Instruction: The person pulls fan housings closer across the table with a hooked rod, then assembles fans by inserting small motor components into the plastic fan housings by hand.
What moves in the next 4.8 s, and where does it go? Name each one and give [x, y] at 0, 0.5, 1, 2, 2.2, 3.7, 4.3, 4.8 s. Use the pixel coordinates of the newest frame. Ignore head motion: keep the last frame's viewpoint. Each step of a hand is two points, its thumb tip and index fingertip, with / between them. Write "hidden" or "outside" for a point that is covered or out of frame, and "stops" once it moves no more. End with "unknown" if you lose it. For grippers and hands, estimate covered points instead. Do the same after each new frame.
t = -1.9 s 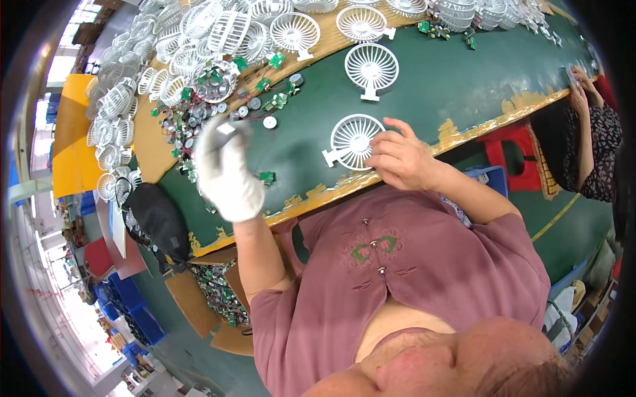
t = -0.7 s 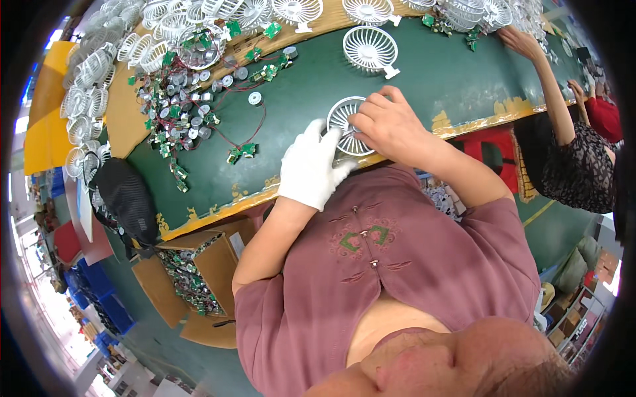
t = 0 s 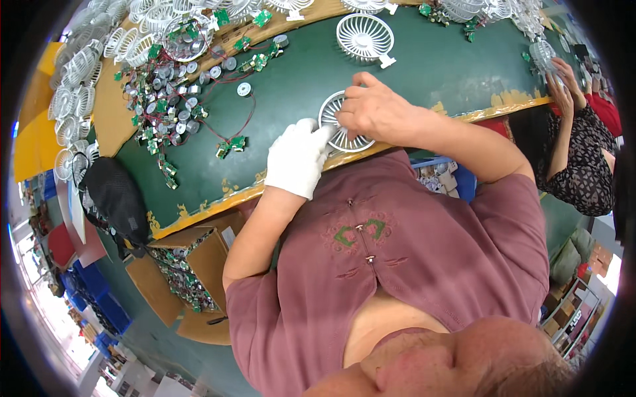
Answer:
white fan housing: [365, 37] [363, 38] [351, 99] [353, 114] stops
white fan housing: [365, 4] [365, 4] [365, 4] [365, 4] [365, 4] [365, 4] [400, 57] [400, 61]
small motor with wired circuit board: [243, 89] [244, 91] [240, 101] [295, 138] [316, 140] [350, 117] stops
small motor with wired circuit board: hidden hidden hidden hidden hidden hidden [217, 90] [205, 97]
left hand: [326, 150]/[329, 130] [253, 97]/[238, 82] [255, 96]/[239, 91] [310, 145]/[291, 97] [335, 148]/[322, 105] [211, 80]/[208, 74] [225, 84]/[213, 81] [222, 91]/[211, 88]
right hand: [351, 135]/[351, 124] [402, 49]/[387, 34] [355, 142]/[356, 132] [331, 172]/[311, 134] [339, 164]/[326, 135] [368, 45]/[359, 17] [408, 45]/[409, 31] [413, 51]/[415, 50]

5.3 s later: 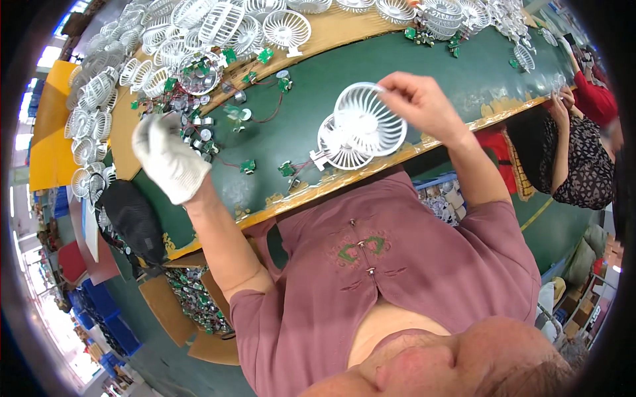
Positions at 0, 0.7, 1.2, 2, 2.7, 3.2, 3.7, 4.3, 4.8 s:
white fan housing: [370, 119] [346, 130] [346, 136] [346, 141] [346, 141] [346, 141] hidden hidden hidden
white fan housing: [396, 10] [396, 10] [396, 10] [396, 10] [394, 20] [350, 134] [344, 132] [344, 137] [344, 140]
small motor with wired circuit board: [165, 127] [275, 130] [346, 139] [347, 141] [347, 141] hidden hidden hidden hidden
small motor with wired circuit board: hidden [244, 115] [244, 115] [233, 121] [175, 137] [247, 171] [315, 177] [342, 139] hidden
left hand: [170, 124]/[159, 117] [345, 175]/[355, 143] [334, 171]/[330, 150] [247, 116]/[233, 110] [180, 134]/[164, 129] [251, 167]/[242, 144] [341, 179]/[309, 125] [327, 173]/[322, 150] [328, 175]/[327, 157]
right hand: [381, 97]/[379, 94] [342, 177]/[339, 151] [352, 151]/[356, 139] [361, 60]/[356, 36] [403, 27]/[400, 35] [367, 171]/[365, 158] [338, 200]/[314, 167] [348, 151]/[347, 136] [345, 152]/[349, 142]

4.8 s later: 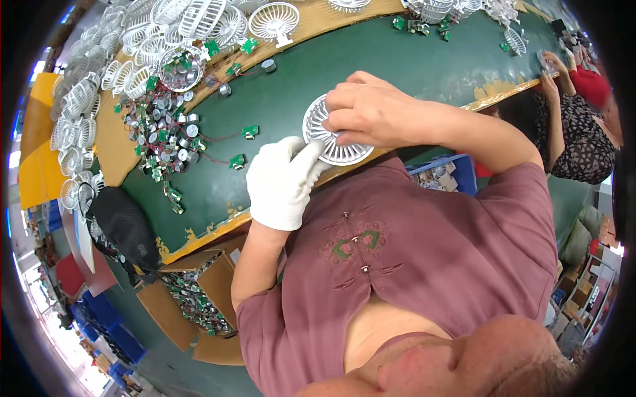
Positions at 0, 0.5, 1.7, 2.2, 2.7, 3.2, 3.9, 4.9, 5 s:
white fan housing: [338, 129] [341, 129] [527, 38] stops
white fan housing: [348, 3] [348, 3] [348, 3] [348, 3] outside [307, 74] [294, 66] [312, 100] [310, 99]
white fan housing: hidden hidden hidden hidden hidden [366, 20] [414, 46] stops
left hand: [321, 165]/[319, 147] [316, 164]/[313, 147] [346, 145]/[343, 114] [347, 135]/[347, 118] [351, 132]/[352, 121] [360, 132]/[363, 109] [341, 111]/[328, 81] [345, 117]/[338, 96] [344, 117]/[337, 96]
right hand: [338, 141]/[341, 130] [333, 146]/[331, 132] [505, 52]/[517, 46] outside outside outside outside [425, 70]/[432, 29] [405, 14]/outside

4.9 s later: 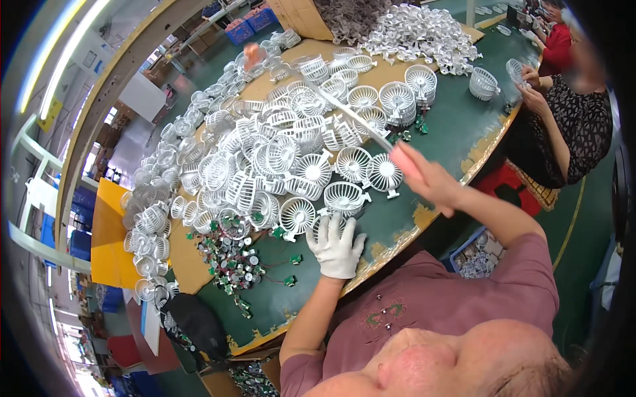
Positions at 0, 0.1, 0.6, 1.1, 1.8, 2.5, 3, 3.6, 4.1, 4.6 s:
hooked rod with pink handle: [366, 128] [341, 93] [317, 78] [349, 97] [382, 126] [380, 118] [369, 133] [340, 71] [337, 96] [331, 165]
left hand: [362, 236]/[352, 222] [360, 236]/[350, 223] [361, 236]/[349, 223] [360, 235]/[348, 223] [361, 236]/[349, 223] [363, 237]/[352, 223] [364, 239]/[352, 226] [365, 237]/[353, 227] [338, 251]/[323, 240] [310, 275]/[293, 267]
right hand: [407, 178]/[401, 141] [379, 138]/[373, 104] [336, 89]/[334, 90] [394, 130]/[384, 101] [436, 180]/[427, 141] [425, 173]/[420, 135] [424, 193]/[417, 153] [338, 81]/[337, 74] [338, 287]/[348, 283] [363, 282]/[348, 278]

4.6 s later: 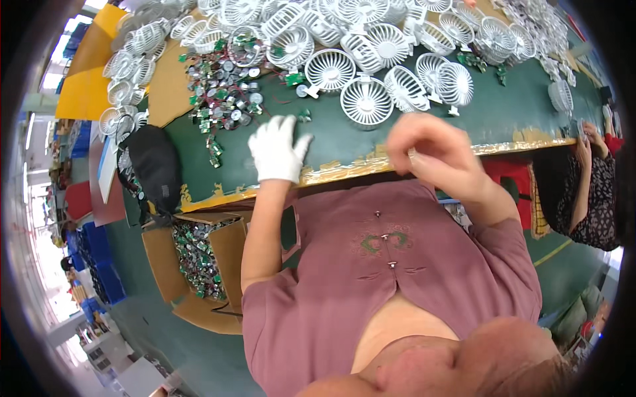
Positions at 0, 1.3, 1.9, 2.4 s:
white fan housing: [367, 100] [361, 144] stops
small motor with wired circuit board: hidden [303, 144] [359, 148] hidden
left hand: [310, 138]/[294, 120] [311, 146]/[301, 120] [354, 174]/[346, 149] [342, 172]/[343, 156]
right hand: [416, 172]/[401, 156] [375, 141]/[372, 125] [369, 151]/[365, 143] [368, 151]/[370, 148]

